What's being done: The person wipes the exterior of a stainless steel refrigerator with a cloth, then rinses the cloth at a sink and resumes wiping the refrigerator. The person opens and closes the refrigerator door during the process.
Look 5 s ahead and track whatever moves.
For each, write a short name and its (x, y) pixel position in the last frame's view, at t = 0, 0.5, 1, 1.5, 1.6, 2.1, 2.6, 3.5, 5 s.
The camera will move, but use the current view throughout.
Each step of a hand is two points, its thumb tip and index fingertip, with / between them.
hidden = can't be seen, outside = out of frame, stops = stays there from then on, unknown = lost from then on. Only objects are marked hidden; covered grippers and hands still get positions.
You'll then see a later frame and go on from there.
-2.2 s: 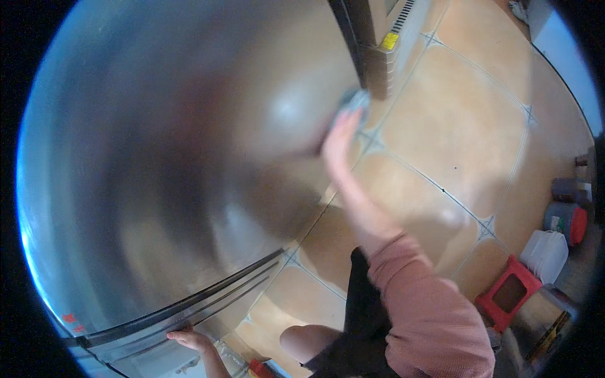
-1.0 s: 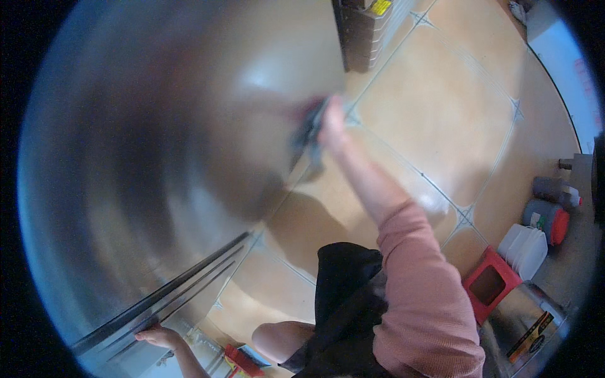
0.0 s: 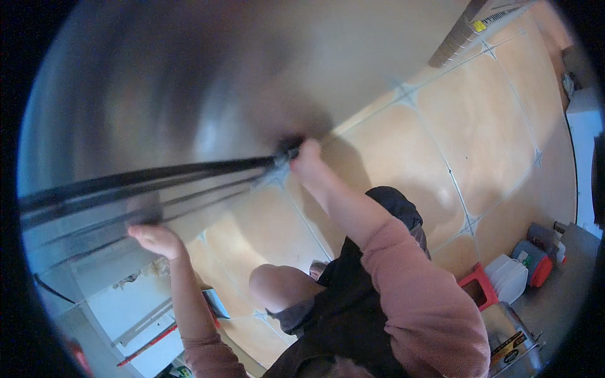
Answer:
grey striped cloth: (286, 156) (289, 157) (227, 170) (283, 170) (277, 164) (71, 186) (192, 177) (201, 183) (244, 170)
left hand: (130, 228)/(137, 216) (140, 223)/(151, 214) (140, 224)/(149, 215) (145, 226)/(149, 215) (148, 222)/(154, 214) (159, 207)/(170, 198) (161, 201)/(162, 189) (164, 198)/(167, 194) (163, 199)/(167, 193)
right hand: (302, 133)/(291, 128) (295, 144)/(294, 141) (226, 192)/(226, 181) (284, 171)/(288, 169) (276, 174)/(278, 170) (81, 199)/(72, 196) (191, 170)/(194, 160) (197, 173)/(195, 165) (243, 164)/(240, 158)

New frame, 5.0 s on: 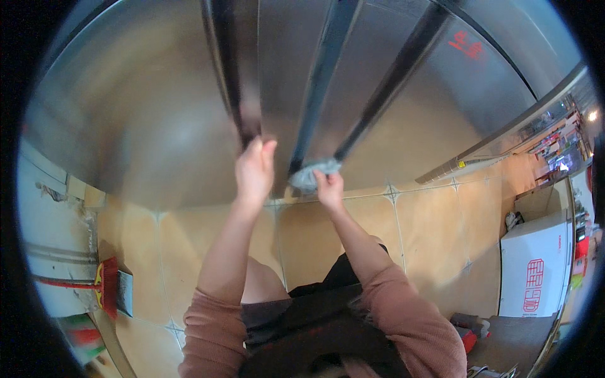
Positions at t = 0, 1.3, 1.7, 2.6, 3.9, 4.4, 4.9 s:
grey striped cloth: (312, 174) (350, 179) (404, 85) (392, 142) (399, 162) (419, 146) (415, 40)
left hand: (273, 143)/(269, 142) (239, 146)/(240, 157) (249, 146)/(249, 156) (257, 147)/(258, 153) (232, 149)/(221, 142) (236, 148)/(229, 144) (253, 148)/(248, 145)
right hand: (316, 170)/(316, 165) (343, 180)/(347, 176) (385, 95)/(393, 80) (353, 141)/(369, 126) (382, 160)/(387, 155) (403, 147)/(407, 138) (389, 40)/(400, 10)

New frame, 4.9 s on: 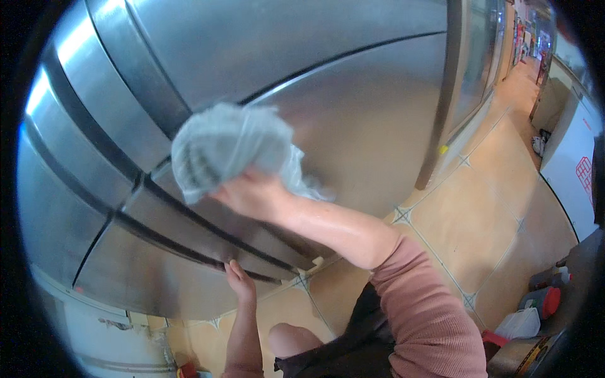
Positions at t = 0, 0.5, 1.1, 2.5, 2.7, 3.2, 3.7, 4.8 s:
grey striped cloth: (234, 149) outside outside (424, 30) (423, 34) (348, 17) (137, 11) (121, 72)
left hand: (232, 259)/(233, 256) (235, 260)/(235, 254) (238, 259)/(241, 261) (231, 261)/(232, 256) (235, 260)/(234, 255) (238, 258)/(240, 256) (242, 256)/(243, 257) (245, 254)/(245, 253)
right hand: (208, 180)/(207, 141) outside outside (395, 23)/(390, 32) (403, 17)/(400, 33) (306, 41)/(308, 30) (122, 42)/(123, 20) (110, 39)/(126, 38)

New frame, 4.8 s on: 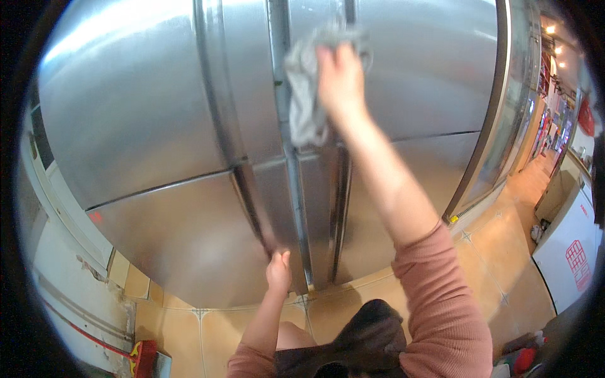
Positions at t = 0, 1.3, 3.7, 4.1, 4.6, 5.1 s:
grey striped cloth: (312, 76) (179, 183) outside (311, 0) outside (344, 5)
left hand: (286, 253)/(284, 253) (251, 206)/(231, 185) outside (316, 3)/(322, 3) outside (266, 3)/outside
right hand: (320, 49)/(325, 56) (358, 193)/(352, 186) (504, 153)/(496, 153) (459, 122)/(439, 118) outside (340, 22)/outside

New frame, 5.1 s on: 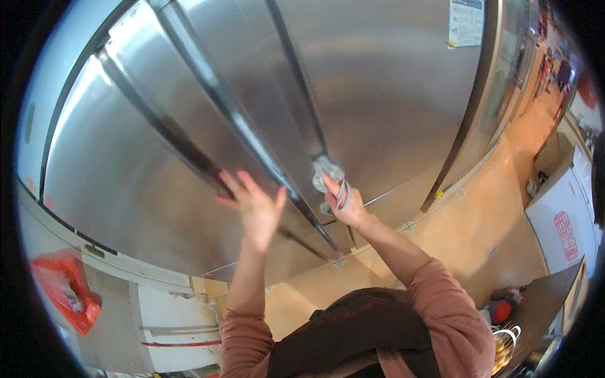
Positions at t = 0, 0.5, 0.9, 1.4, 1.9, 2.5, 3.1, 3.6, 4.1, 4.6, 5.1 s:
grey striped cloth: (329, 178) (325, 177) (322, 195) (335, 203) (334, 186) (346, 162) (327, 131) (448, 101) (474, 82) (372, 50) (433, 138)
left hand: (284, 188)/(239, 172) (282, 189)/(233, 175) (276, 186)/(234, 175) (277, 189)/(235, 178) (277, 189)/(240, 176) (277, 192)/(238, 178) (275, 193)/(239, 181) (272, 198)/(231, 185) (268, 198)/(235, 189) (269, 195)/(241, 186) (259, 190)/(226, 185)
right hand: (329, 192)/(320, 165) (316, 188)/(314, 169) (320, 207)/(319, 191) (328, 222)/(330, 197) (325, 208)/(329, 180) (338, 171)/(335, 163) (332, 154)/(327, 149) (442, 104)/(443, 94) (473, 78)/(477, 72) (391, 76)/(385, 56) (418, 141)/(431, 135)

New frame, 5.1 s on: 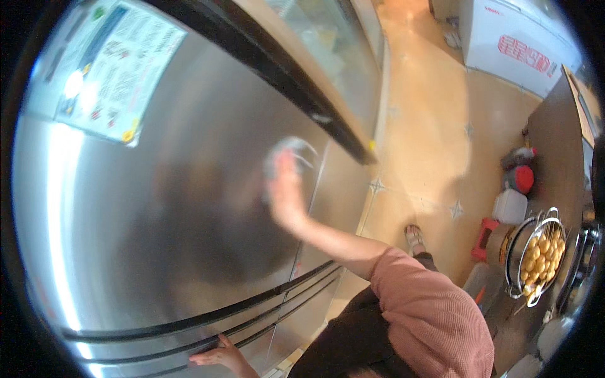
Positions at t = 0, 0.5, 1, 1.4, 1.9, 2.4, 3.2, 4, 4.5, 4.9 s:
grey striped cloth: (285, 159) (339, 139) (340, 139) (324, 283) (299, 294) (381, 299) (337, 151) (381, 255) (364, 280) (338, 178)
stainless steel refrigerator door with red characters: (336, 208) (336, 208) (336, 208) (336, 208) (320, 235) (352, 236) (370, 220) (369, 228) (361, 229) (383, 229)
left hand: (214, 333)/(193, 357) (204, 335)/(180, 352) (208, 343)/(186, 363) (212, 344)/(192, 369) (214, 333)/(195, 358) (243, 330)/(220, 350) (410, 297)/(394, 287) (414, 293)/(395, 283) (348, 277)/(358, 267) (347, 187)/(341, 184)
right hand: (273, 182)/(280, 158) (328, 153)/(335, 139) (334, 161)/(339, 141) (330, 278)/(317, 271) (301, 292)/(295, 284) (382, 293)/(375, 281) (352, 174)/(341, 168) (384, 255)/(372, 259) (382, 281)/(364, 270) (404, 258)/(393, 248)

